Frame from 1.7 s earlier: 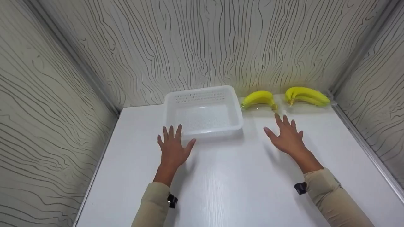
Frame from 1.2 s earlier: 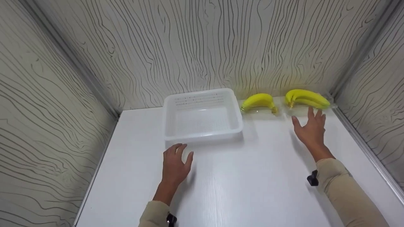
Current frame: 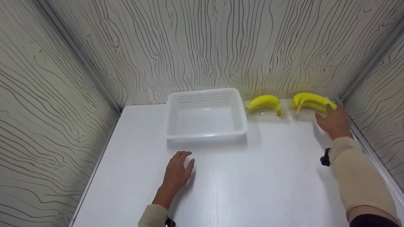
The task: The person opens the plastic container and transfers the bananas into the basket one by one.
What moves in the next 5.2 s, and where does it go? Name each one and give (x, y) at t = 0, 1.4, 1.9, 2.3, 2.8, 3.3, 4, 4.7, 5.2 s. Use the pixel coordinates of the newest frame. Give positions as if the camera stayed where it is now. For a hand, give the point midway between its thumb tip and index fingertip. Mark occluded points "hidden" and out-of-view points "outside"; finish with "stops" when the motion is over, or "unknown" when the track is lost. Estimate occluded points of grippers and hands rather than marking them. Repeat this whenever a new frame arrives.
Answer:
clear plastic clamshell container: (314, 107) (319, 116) (318, 123) (316, 134) (305, 149) (272, 156) (230, 152) (222, 152) (225, 158)
bunch of yellow bananas: (313, 101) (319, 111) (318, 118) (316, 130) (304, 144) (271, 151) (230, 146) (222, 145) (225, 150)
left hand: (198, 162) (205, 158) (244, 153) (260, 152) (268, 155) (257, 156) (215, 152) (208, 151) (210, 156)
right hand: (327, 113) (346, 120) (347, 129) (346, 141) (333, 155) (296, 161) (251, 156) (244, 157) (250, 162)

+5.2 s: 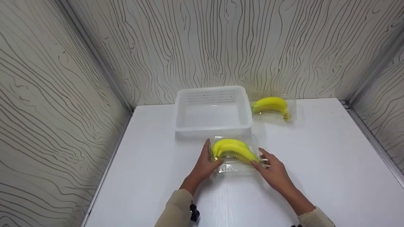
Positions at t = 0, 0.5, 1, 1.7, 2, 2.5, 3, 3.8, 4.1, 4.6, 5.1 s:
clear plastic clamshell container: (235, 154) (245, 163) (250, 164) (251, 163) stops
bunch of yellow bananas: (235, 148) (245, 156) (249, 157) stops
left hand: (220, 154) (229, 160) (233, 162) (242, 159) (253, 167) (259, 168) stops
right hand: (260, 159) (269, 170) (276, 172) (276, 170) stops

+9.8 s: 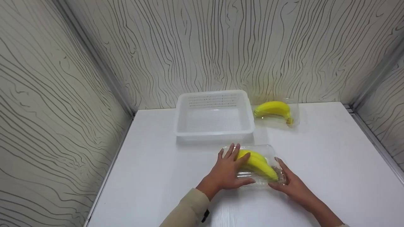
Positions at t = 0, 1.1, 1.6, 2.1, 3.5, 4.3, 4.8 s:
left hand: (257, 172) (255, 165) (256, 167) (255, 167) (244, 141) (237, 133) (236, 138)

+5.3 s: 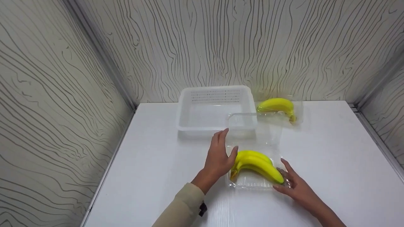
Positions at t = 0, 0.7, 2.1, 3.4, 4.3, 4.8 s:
bunch of yellow bananas: (256, 161) (256, 161) (256, 162) (258, 157) (256, 144) (242, 138)
left hand: (239, 144) (260, 168) (257, 169) (256, 163) (254, 149) (239, 143)

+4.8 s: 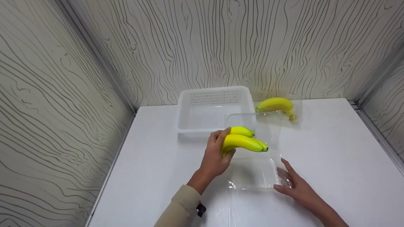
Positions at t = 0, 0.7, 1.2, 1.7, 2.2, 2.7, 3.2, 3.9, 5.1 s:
bunch of yellow bananas: (240, 139) (217, 130) (204, 124) (199, 115) (200, 105) (200, 97) (200, 95) (201, 105) (203, 111)
left hand: (238, 144) (216, 137) (205, 133) (198, 127) (199, 119) (200, 112) (199, 110) (198, 118) (201, 123)

